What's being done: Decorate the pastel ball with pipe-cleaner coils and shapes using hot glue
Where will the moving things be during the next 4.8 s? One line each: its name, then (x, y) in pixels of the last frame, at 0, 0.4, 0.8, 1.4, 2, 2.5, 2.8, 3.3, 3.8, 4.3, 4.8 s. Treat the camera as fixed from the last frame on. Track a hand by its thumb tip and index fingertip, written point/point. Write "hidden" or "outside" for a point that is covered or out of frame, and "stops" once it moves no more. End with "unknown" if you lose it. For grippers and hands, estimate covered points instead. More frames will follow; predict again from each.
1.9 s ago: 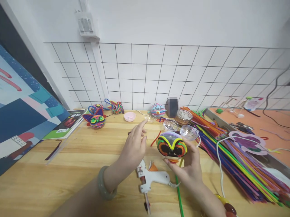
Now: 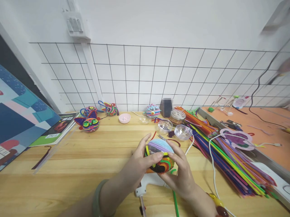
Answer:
pastel ball decorated with pipe cleaners: (159, 156) (159, 157) (162, 155) (161, 154) (161, 154) (153, 144) (145, 137) (147, 139) (153, 145) stops
yellow pipe cleaner: hidden hidden hidden hidden hidden (167, 155) (165, 144) (169, 146) (176, 148) (181, 146) (180, 153)
left hand: (163, 152)/(152, 134) (164, 156)/(151, 135) (165, 156)/(151, 136) (165, 157)/(151, 135) (166, 159)/(148, 136) (160, 152)/(142, 126) (151, 141)/(134, 122) (154, 147)/(136, 123) (158, 157)/(143, 127) (156, 155)/(143, 126) (156, 158)/(145, 128)
right hand: (160, 166)/(168, 154) (161, 167)/(168, 156) (165, 163)/(170, 159) (166, 162)/(167, 160) (166, 162)/(169, 161) (167, 161)/(170, 150) (173, 145)/(180, 133) (167, 151)/(163, 150) (166, 151)/(165, 160) (165, 152)/(165, 162) (164, 158)/(163, 164)

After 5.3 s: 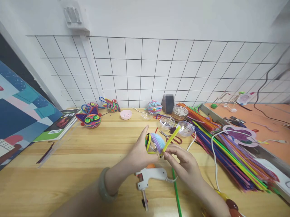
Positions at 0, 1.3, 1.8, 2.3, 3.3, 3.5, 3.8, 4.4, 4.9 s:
yellow pipe cleaner: (170, 140) (152, 141) (151, 130) (145, 134) (142, 135) (143, 134) (142, 135) (147, 128) (176, 175)
left hand: (160, 155)/(149, 126) (161, 158)/(150, 129) (161, 150)/(152, 130) (160, 150)/(148, 128) (158, 139)/(154, 131) (156, 137)/(152, 132) (158, 138)/(151, 132) (162, 144)/(154, 135) (161, 152)/(156, 133)
right hand: (166, 153)/(163, 156) (162, 155)/(160, 155) (166, 154)/(160, 146) (166, 157)/(158, 147) (170, 155)/(159, 147) (171, 156)/(161, 146) (171, 156)/(164, 145) (170, 152)/(163, 142) (166, 155)/(163, 156)

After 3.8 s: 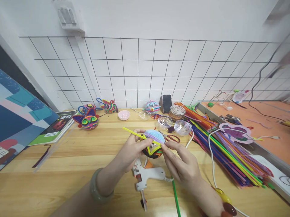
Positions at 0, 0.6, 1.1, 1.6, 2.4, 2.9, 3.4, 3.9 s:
pastel ball decorated with pipe cleaners: (152, 143) (152, 143) (153, 143) (152, 140) (130, 122) (139, 128) (151, 138) (151, 138)
yellow pipe cleaner: (139, 136) (144, 128) (173, 175) (167, 141) (107, 114) (140, 142) (164, 183) (172, 183)
left hand: (155, 138)/(148, 132) (159, 144)/(152, 135) (159, 152)/(153, 133) (156, 150)/(151, 129) (131, 123)/(129, 116) (144, 135)/(136, 116) (154, 149)/(152, 126) (154, 149)/(151, 125)
right hand: (168, 155)/(161, 145) (167, 151)/(160, 141) (163, 155)/(161, 156) (165, 153)/(162, 150) (158, 180)/(141, 168) (160, 162)/(155, 154) (165, 159)/(157, 156) (167, 160)/(159, 157)

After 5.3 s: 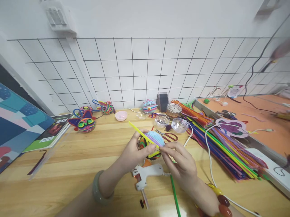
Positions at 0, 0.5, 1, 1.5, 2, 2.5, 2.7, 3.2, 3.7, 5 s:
pastel ball decorated with pipe cleaners: (151, 145) (151, 147) (152, 146) (153, 147) (150, 146) (151, 147) (150, 148) (138, 134) (133, 131) (152, 142)
yellow pipe cleaner: (144, 135) (139, 138) (139, 139) (141, 139) (140, 138) (138, 136) (140, 134) (127, 129) (118, 126) (134, 136)
white hot glue gun: (145, 172) (145, 172) (145, 172) (145, 172) (145, 172) (145, 172) (145, 172) (145, 172) (142, 172) (172, 137)
left hand: (156, 145)/(150, 133) (154, 143)/(149, 133) (153, 142)/(151, 133) (153, 143)/(152, 133) (146, 136)/(153, 135) (149, 138)/(153, 132) (149, 138)/(152, 134) (132, 128)/(140, 126) (131, 124)/(134, 121) (148, 136)/(147, 131)
right hand: (165, 153)/(159, 149) (163, 153)/(158, 149) (165, 148)/(163, 146) (163, 148)/(162, 144) (167, 148)/(164, 146) (162, 154)/(158, 145) (161, 156)/(155, 146) (160, 171)/(148, 165) (158, 177)/(140, 164) (163, 142)/(163, 142)

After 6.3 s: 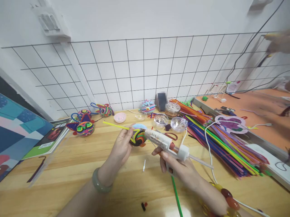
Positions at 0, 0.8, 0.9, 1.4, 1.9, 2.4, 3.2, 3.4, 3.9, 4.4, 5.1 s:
pastel ball decorated with pipe cleaners: (139, 135) (137, 134) (137, 134) (137, 134) (137, 134) (137, 134) (136, 134) (136, 134) (120, 125) (129, 129) (151, 145)
yellow pipe cleaner: (122, 127) (120, 126) (120, 126) (120, 126) (119, 126) (120, 126) (120, 126) (120, 126) (99, 122) (107, 124) (131, 136)
white hot glue gun: (166, 145) (164, 144) (164, 144) (164, 144) (165, 144) (165, 144) (165, 144) (165, 144) (156, 153) (145, 175) (150, 175)
left hand: (133, 127)/(135, 129) (132, 127)/(135, 123) (132, 127)/(135, 122) (132, 127)/(135, 123) (132, 128)/(134, 125) (133, 128)/(134, 127) (133, 128)/(134, 127) (132, 127)/(134, 126) (114, 118)/(116, 122) (123, 122)/(124, 124) (149, 140)/(149, 141)
right hand: (162, 152)/(155, 155) (160, 151)/(157, 160) (161, 150)/(158, 161) (160, 151)/(160, 163) (161, 150)/(160, 163) (161, 150)/(160, 163) (160, 151)/(160, 162) (160, 150)/(159, 162) (152, 163)/(156, 165) (154, 188)/(146, 172) (154, 155)/(155, 132)

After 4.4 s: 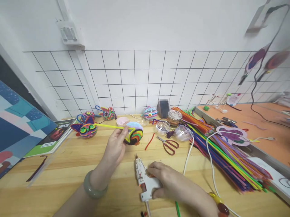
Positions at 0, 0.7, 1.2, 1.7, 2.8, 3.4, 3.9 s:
pastel ball decorated with pipe cleaners: (133, 133) (154, 150) stops
yellow pipe cleaner: (113, 127) (135, 140) (134, 142) (135, 147) (137, 148) (137, 152) (138, 153)
white hot glue gun: (146, 181) (152, 181) stops
left hand: (128, 126)/(128, 128) (152, 145)/(152, 146) (155, 149)/(154, 151) (155, 152)/(155, 154) (152, 148)/(156, 155) (154, 151)/(153, 156) (154, 154)/(154, 158)
right hand: (155, 196)/(147, 178) (156, 160)/(157, 138) (155, 161)/(158, 137) (159, 154)/(156, 137) (160, 153)/(156, 138) (163, 152)/(158, 139) (163, 152)/(159, 140)

